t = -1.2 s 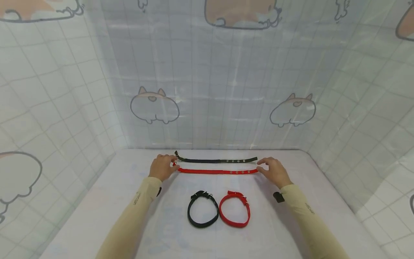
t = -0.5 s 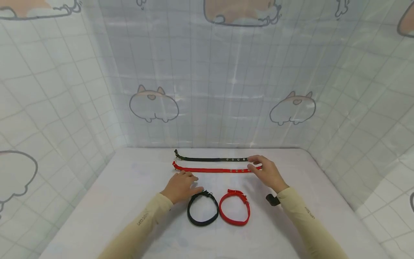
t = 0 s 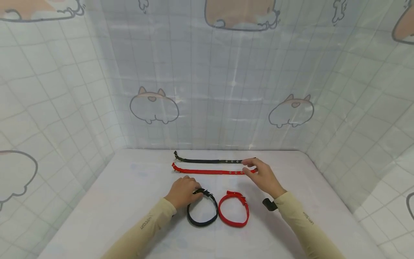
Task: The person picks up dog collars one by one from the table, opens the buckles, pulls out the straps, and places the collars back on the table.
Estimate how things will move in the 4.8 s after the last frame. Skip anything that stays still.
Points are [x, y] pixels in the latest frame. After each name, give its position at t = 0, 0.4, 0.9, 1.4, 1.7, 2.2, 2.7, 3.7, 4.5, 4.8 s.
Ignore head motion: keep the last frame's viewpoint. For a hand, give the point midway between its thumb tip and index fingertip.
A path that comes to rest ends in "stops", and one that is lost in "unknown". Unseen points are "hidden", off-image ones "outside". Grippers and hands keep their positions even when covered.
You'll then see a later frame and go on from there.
black dog collar: [202, 224] [202, 223] [201, 191] [209, 194] [210, 192] [211, 192] [209, 192] [210, 196] [209, 195] [210, 192]
left hand: [195, 195] [199, 189] [201, 173] [210, 173] [212, 175] [211, 176] stops
right hand: [238, 168] [233, 170] [224, 174] [216, 178] [215, 182] [217, 180] [214, 179] [218, 182] stops

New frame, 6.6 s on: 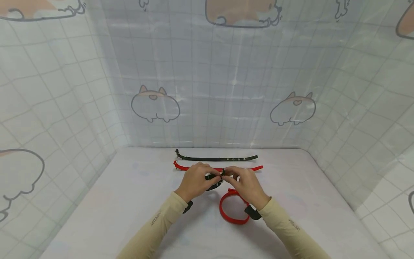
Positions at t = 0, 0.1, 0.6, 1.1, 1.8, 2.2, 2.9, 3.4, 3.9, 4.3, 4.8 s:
black dog collar: [212, 187] [212, 187] [213, 187] [214, 185] [217, 185] [218, 191] [216, 195] [220, 195] [223, 199] stops
right hand: [217, 177] [216, 177] [216, 178] [215, 180] [217, 178] [218, 173] [223, 171] [221, 175] stops

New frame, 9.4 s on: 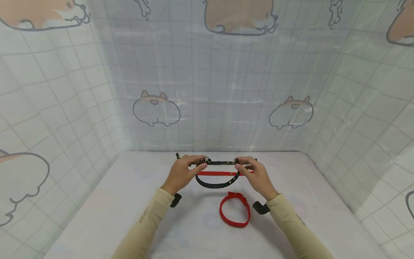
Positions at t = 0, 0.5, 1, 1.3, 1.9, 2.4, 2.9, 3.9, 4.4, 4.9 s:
red dog collar: [235, 224] [235, 224] [235, 224] [235, 224] [235, 224] [235, 224] [235, 224] [232, 222] [228, 211] [226, 202]
left hand: [201, 163] [194, 161] [184, 164] [176, 166] [169, 174] [183, 171] [225, 190] [226, 194] [224, 182] [222, 180]
right hand: [230, 165] [239, 163] [247, 166] [254, 171] [259, 180] [253, 178] [244, 175] [236, 180] [230, 184] [228, 184]

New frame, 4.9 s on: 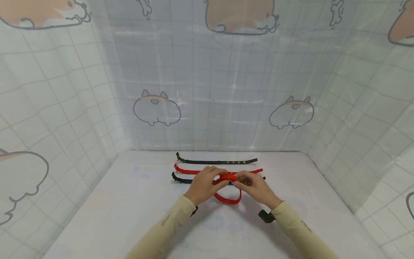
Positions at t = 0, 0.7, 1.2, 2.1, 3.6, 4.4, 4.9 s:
red dog collar: [227, 201] [224, 201] [223, 201] [222, 201] [218, 191] stops
right hand: [228, 184] [225, 187] [226, 183] [227, 188] [225, 176] [221, 177] [221, 179]

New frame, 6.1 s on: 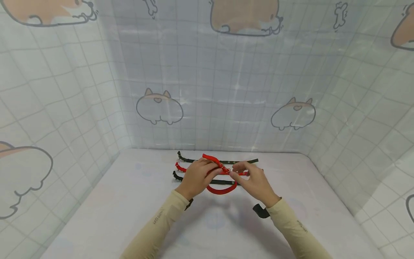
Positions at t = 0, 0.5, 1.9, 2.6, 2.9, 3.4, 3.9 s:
red dog collar: [221, 191] [226, 195] [227, 200] [225, 202] stops
right hand: [226, 172] [224, 177] stops

